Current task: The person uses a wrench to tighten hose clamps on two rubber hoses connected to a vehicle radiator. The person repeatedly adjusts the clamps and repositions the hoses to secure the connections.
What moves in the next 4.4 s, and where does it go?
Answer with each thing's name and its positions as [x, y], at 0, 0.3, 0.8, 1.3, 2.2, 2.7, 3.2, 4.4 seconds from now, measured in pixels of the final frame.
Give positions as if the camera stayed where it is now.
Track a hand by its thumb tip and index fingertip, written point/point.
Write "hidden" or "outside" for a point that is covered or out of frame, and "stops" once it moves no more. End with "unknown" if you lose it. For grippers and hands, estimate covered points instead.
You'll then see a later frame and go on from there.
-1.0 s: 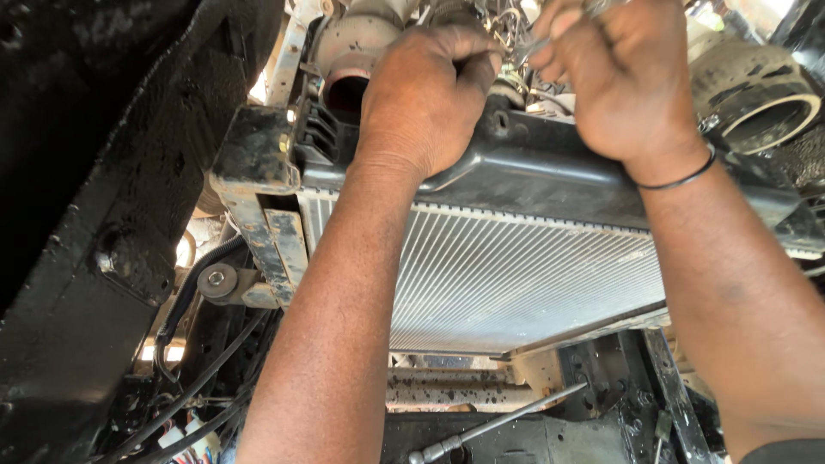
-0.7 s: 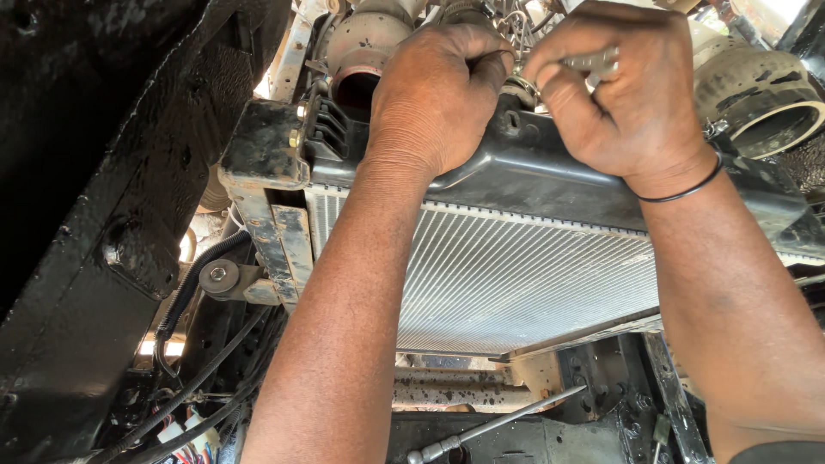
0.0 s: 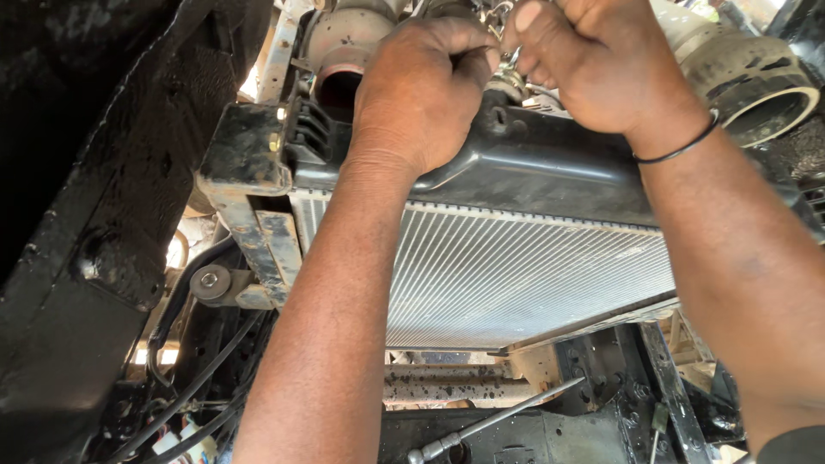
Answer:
small silver wrench: [520, 46] [521, 48] [504, 30] [528, 22] [532, 76] [508, 32] [523, 25] [563, 46]
right hand: [530, 8]/[515, 39] [519, 5]/[513, 41] outside/[508, 8] [552, 11]/[556, 22] [510, 72]/[522, 81] [524, 3]/[525, 36] [564, 5]/[542, 29] [557, 23]/[541, 55]

